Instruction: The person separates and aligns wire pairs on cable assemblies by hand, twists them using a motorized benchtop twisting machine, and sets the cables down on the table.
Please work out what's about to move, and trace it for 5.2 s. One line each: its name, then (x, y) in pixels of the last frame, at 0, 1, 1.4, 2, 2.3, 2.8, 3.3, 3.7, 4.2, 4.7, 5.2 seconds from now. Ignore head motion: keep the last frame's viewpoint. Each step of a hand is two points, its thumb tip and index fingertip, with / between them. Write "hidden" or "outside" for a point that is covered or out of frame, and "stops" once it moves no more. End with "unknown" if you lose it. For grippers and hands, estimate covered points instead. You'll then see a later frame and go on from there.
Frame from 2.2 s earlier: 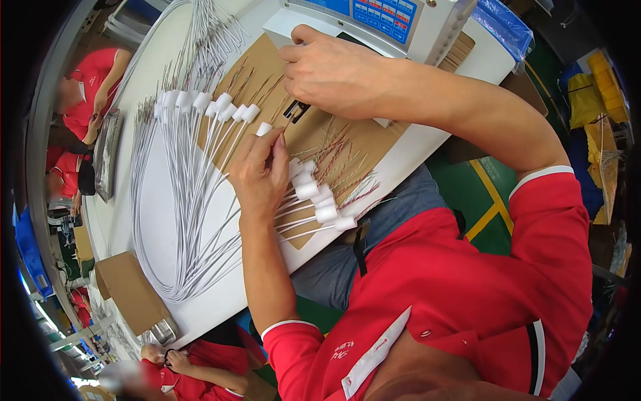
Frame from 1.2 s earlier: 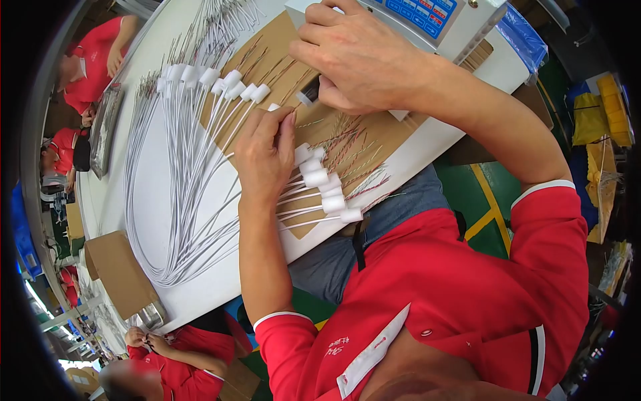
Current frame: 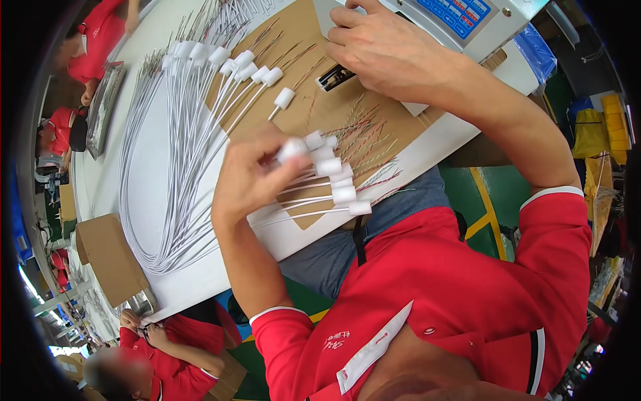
white cable with cylindrical cap: (292, 151) (328, 184) stops
white cable with cylindrical cap: (284, 98) (275, 113) (274, 116) (269, 119) (269, 120) (264, 126) (264, 134) (269, 145) (268, 149) (270, 150) (270, 131)
left hand: (305, 165)/(297, 149) (288, 110)/(266, 80) (283, 113)/(266, 83) (281, 113)/(267, 89) (282, 116)/(264, 91) (275, 117)/(268, 105) (281, 117)/(279, 117) (283, 118)/(279, 112) (277, 117)/(275, 111) (291, 122)/(288, 117) (286, 125)/(285, 108)
right hand: (355, 64)/(354, 54) (309, 107)/(309, 88) (319, 86)/(308, 67) (310, 84)/(302, 60) (303, 90)/(295, 58) (306, 84)/(303, 55) (304, 93)/(302, 65) (294, 109)/(284, 72) (291, 109)/(280, 73) (317, 74)/(301, 44) (344, 132)/(320, 128)

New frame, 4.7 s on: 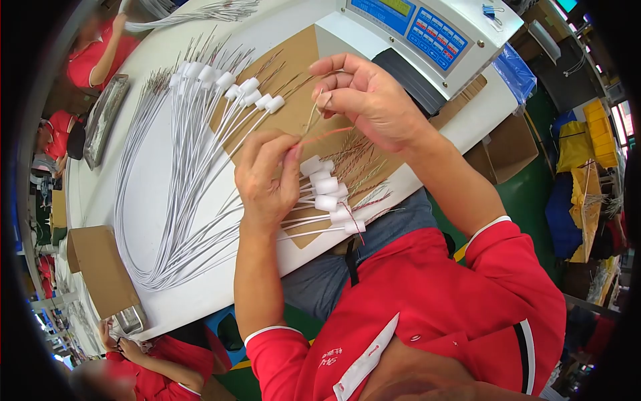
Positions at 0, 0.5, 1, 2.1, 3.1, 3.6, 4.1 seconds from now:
white cable with cylindrical cap: (277, 168) (276, 152) (264, 157) (290, 166) (279, 153) (281, 151) (281, 148)
left hand: (296, 144)/(295, 139) (290, 147)/(290, 132) (298, 152)/(287, 136) (321, 158)/(305, 134) (297, 133)/(296, 130) (300, 131)/(299, 129) (300, 128)/(298, 126)
right hand: (323, 102)/(309, 74) (345, 152)/(325, 147) (336, 129)/(327, 121) (318, 177)/(311, 175) (358, 94)/(356, 88) (356, 94)/(357, 90) (359, 94)/(353, 85)

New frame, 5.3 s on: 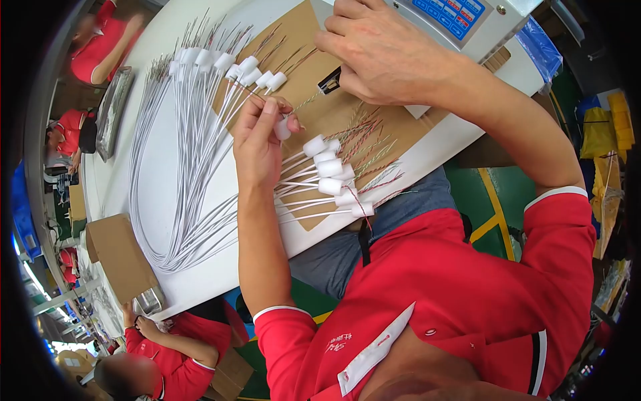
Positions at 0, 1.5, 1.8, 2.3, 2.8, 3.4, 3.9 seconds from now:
left hand: (275, 103)/(279, 103) (301, 112)/(304, 103) (306, 112)/(309, 102) (305, 110)/(307, 101) (303, 109)/(303, 102) (309, 116)/(295, 101) (298, 138)/(295, 127)
right hand: (343, 71)/(341, 46) (352, 66)/(353, 60) (353, 67)/(355, 64) (355, 68)/(353, 62) (346, 72)/(340, 41) (349, 80)/(342, 48) (339, 92)/(329, 68)

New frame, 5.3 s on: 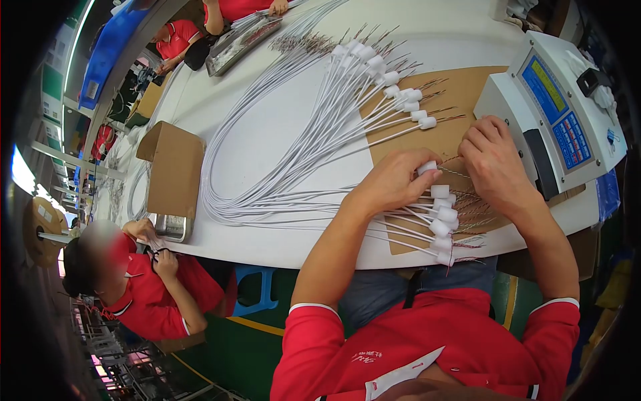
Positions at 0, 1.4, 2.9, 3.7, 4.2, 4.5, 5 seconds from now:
white cable with cylindrical cap: (427, 168) hidden (440, 190) stops
white cable with cylindrical cap: (428, 122) (428, 122) (431, 154) (421, 167) (427, 176) (424, 168) (421, 167)
left hand: (437, 175)/(436, 163) (389, 143)/(391, 132) (441, 160)/(439, 144) (445, 165)/(442, 164) (445, 176)/(443, 175) (443, 163)/(445, 159) (442, 163)/(442, 159)
right hand: (469, 158)/(468, 152) (433, 236)/(440, 203) (493, 162)/(498, 153) (467, 170)/(469, 148) (450, 167)/(447, 143) (507, 134)/(506, 111) (501, 150)/(500, 146)

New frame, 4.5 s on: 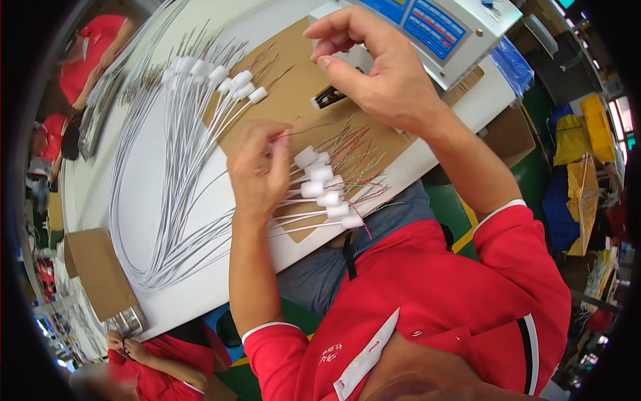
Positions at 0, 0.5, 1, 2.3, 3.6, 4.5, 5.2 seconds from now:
white cable with cylindrical cap: (270, 148) (268, 148) (269, 145) (270, 145) (271, 145) (279, 142) (282, 141)
left hand: (284, 132)/(284, 127) (290, 131)/(290, 127) (290, 125)/(291, 122) (291, 121)/(294, 117) (295, 118)/(297, 116) (301, 119)/(303, 112) (305, 119)/(304, 113)
right hand: (324, 63)/(314, 39) (352, 82)/(349, 78) (351, 82)/(351, 80) (337, 85)/(334, 56) (350, 83)/(350, 81) (353, 83)/(344, 70) (342, 85)/(339, 60)

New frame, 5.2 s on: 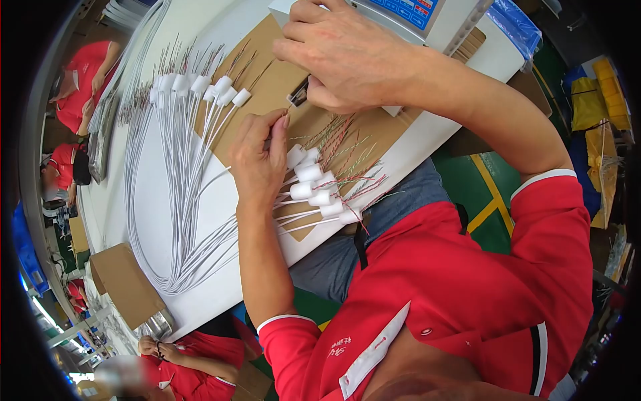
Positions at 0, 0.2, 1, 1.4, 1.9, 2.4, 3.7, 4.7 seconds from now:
white cable with cylindrical cap: (266, 144) (267, 143) (272, 149) (293, 156) stops
bunch of white capped cables: (225, 92) (225, 92) (225, 92) (225, 92) (245, 98) (235, 91) (244, 107) (244, 107)
left hand: (284, 119)/(282, 113) (287, 127)/(281, 117) (278, 157)/(270, 144) (232, 144)/(225, 141) (213, 154)/(208, 147) (213, 145)/(211, 153) (223, 140)/(216, 141) (266, 145)/(257, 144)
right hand: (311, 79)/(302, 52) (312, 85)/(301, 54) (326, 77)/(322, 64) (327, 70)/(310, 60) (328, 73)/(311, 62) (330, 74)/(312, 63) (329, 91)/(321, 69) (322, 90)/(309, 63)

